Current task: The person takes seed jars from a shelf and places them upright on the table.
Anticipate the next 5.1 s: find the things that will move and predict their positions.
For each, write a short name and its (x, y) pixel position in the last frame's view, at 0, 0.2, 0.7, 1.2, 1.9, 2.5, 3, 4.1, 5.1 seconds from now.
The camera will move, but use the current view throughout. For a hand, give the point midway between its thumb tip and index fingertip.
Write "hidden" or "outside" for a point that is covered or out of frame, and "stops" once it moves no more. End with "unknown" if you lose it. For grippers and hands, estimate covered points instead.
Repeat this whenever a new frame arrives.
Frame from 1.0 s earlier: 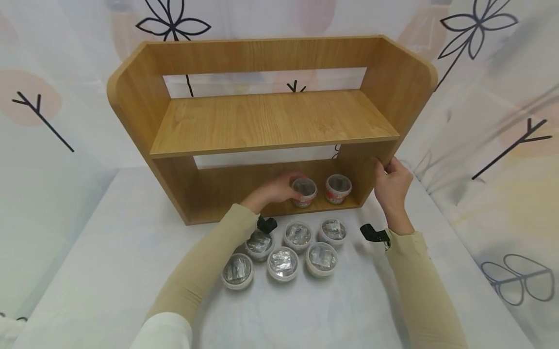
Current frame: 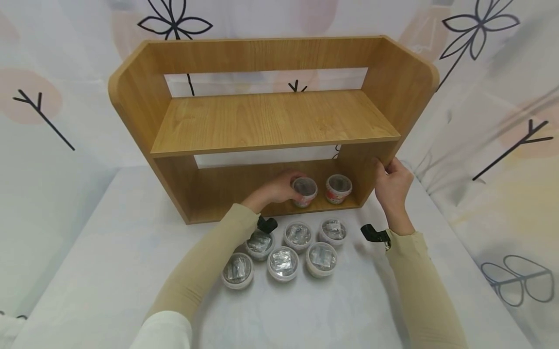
small seed jar with clear lid and red label: (304, 191) (306, 191) (308, 191) (323, 196) (346, 213) (360, 232) (363, 248) (364, 263) (362, 264)
left hand: (314, 189) (315, 188) (318, 188) (334, 193) (359, 212) (371, 233) (374, 249) (374, 264) (362, 216)

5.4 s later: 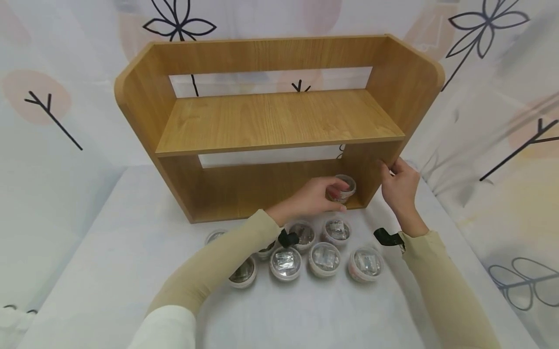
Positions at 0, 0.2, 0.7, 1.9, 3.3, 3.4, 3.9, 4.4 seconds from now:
small seed jar with clear lid and red label: (343, 188) (343, 188) (342, 188) (342, 190) (362, 203) (364, 206) (368, 224) (367, 230)
left hand: (356, 200) (353, 194) (353, 181) (352, 186) (373, 200) (375, 203) (379, 221) (379, 229)

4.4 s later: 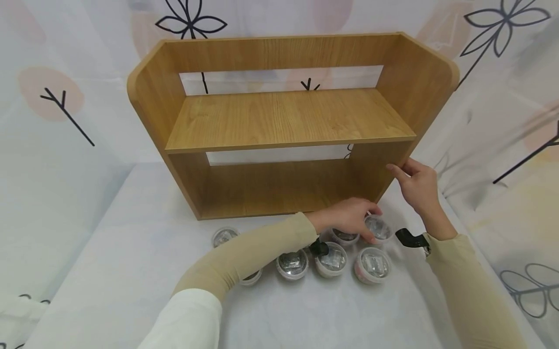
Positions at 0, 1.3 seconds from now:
left hand: (388, 230) (390, 217)

